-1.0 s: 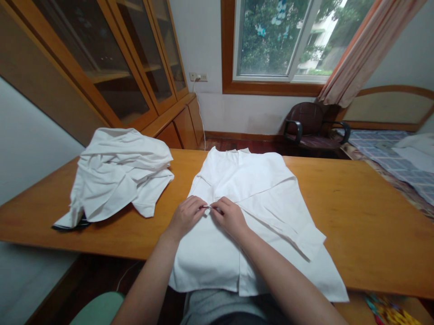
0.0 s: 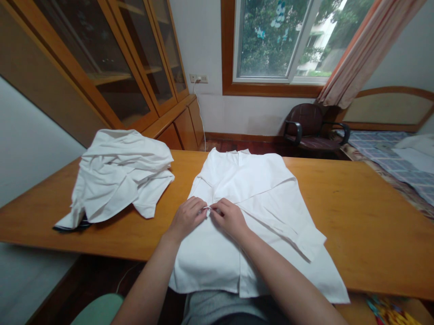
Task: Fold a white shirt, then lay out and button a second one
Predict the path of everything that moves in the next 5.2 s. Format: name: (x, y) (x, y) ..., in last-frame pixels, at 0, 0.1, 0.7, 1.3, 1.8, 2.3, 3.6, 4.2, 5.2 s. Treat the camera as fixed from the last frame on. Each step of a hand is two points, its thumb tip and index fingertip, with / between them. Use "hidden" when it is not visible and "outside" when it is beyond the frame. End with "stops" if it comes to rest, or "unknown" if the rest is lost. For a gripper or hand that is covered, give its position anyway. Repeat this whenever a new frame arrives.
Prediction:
white button-up shirt: (248, 217) (248, 217) (248, 216) (247, 216) (248, 215) (247, 216) (242, 217) (240, 215) (239, 214)
left hand: (206, 209)/(206, 211) (206, 209)/(206, 211) (206, 209)/(207, 208) (205, 208)/(206, 209) (204, 208)/(205, 207) (199, 210)/(204, 209) (197, 215)/(197, 207) (190, 209)/(190, 211) (227, 174)/(224, 166)
right hand: (212, 211)/(210, 210) (212, 211)/(209, 210) (212, 211)/(210, 205) (212, 211)/(210, 207) (213, 209)/(211, 207) (225, 204)/(222, 203) (274, 208)/(273, 196) (292, 189)/(293, 183) (266, 171)/(272, 163)

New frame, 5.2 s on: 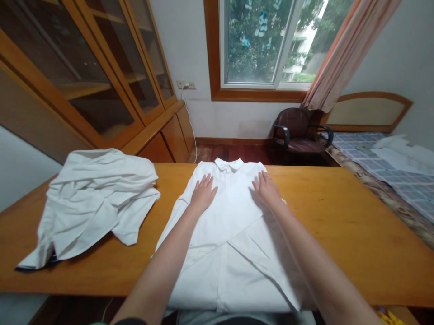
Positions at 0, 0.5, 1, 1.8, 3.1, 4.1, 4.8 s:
left hand: (215, 188)/(213, 179) (207, 190)/(200, 181) (207, 191)/(200, 181) (206, 189)/(199, 181) (215, 182)/(216, 175) (218, 182)/(218, 173) (207, 181)/(205, 172)
right hand: (255, 183)/(260, 174) (250, 193)/(254, 183) (246, 184)/(253, 176) (243, 185)/(248, 177) (245, 185)/(245, 179) (225, 184)/(222, 176) (254, 209)/(258, 197)

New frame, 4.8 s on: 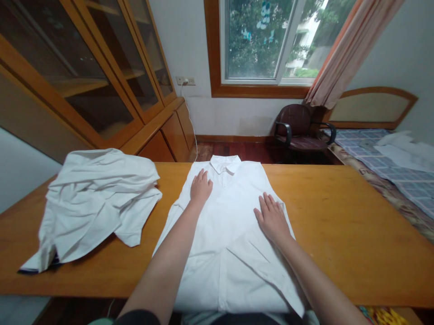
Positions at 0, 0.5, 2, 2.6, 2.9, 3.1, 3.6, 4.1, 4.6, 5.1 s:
white button-up shirt: (226, 231) (231, 229) (257, 229) (256, 227) (250, 228) stops
left hand: (209, 180)/(207, 171) (211, 211)/(208, 197) (236, 240)/(231, 219) (238, 237)/(235, 227) (228, 205)/(229, 193) stops
right hand: (257, 209)/(261, 197) (264, 202)/(267, 191) (256, 201)/(254, 190) (248, 207)/(246, 193) (246, 212)/(239, 197) (254, 203)/(252, 189) (263, 188)/(265, 178) (253, 202)/(254, 189) (294, 192)/(297, 184) (263, 195)/(265, 185)

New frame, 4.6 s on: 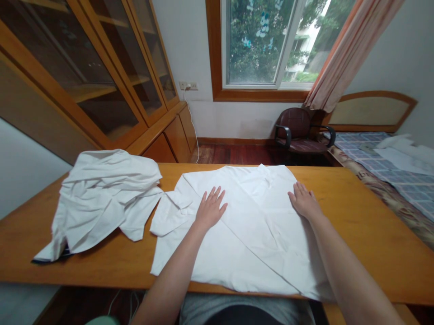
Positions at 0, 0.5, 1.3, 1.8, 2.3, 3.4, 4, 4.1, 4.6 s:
white button-up shirt: (245, 226) (245, 226) (245, 226) (245, 226) (258, 230) stops
right hand: (290, 193)/(294, 185) (260, 195)/(263, 186) (268, 210)/(268, 199) (303, 209)/(300, 198) (247, 205)/(247, 193) (248, 206)/(248, 194) (282, 200)/(284, 191) (285, 197)/(286, 188) (241, 192)/(243, 182)

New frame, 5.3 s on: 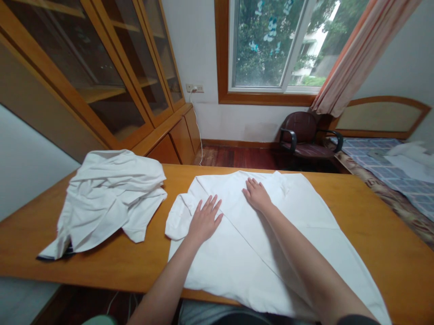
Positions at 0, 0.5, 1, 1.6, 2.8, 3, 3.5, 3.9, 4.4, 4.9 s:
white button-up shirt: (261, 236) (261, 236) (261, 236) (261, 236) (260, 232) (259, 231) (268, 240) (275, 241) (278, 239) (274, 235)
right hand: (246, 189)/(248, 181) (274, 212)/(273, 200) (295, 210)/(294, 201) (257, 227)/(257, 211) (280, 220)/(277, 210) (280, 220)/(277, 210) (280, 220)/(276, 211) (280, 220)/(276, 211) (277, 217)/(273, 210) (230, 215)/(231, 205)

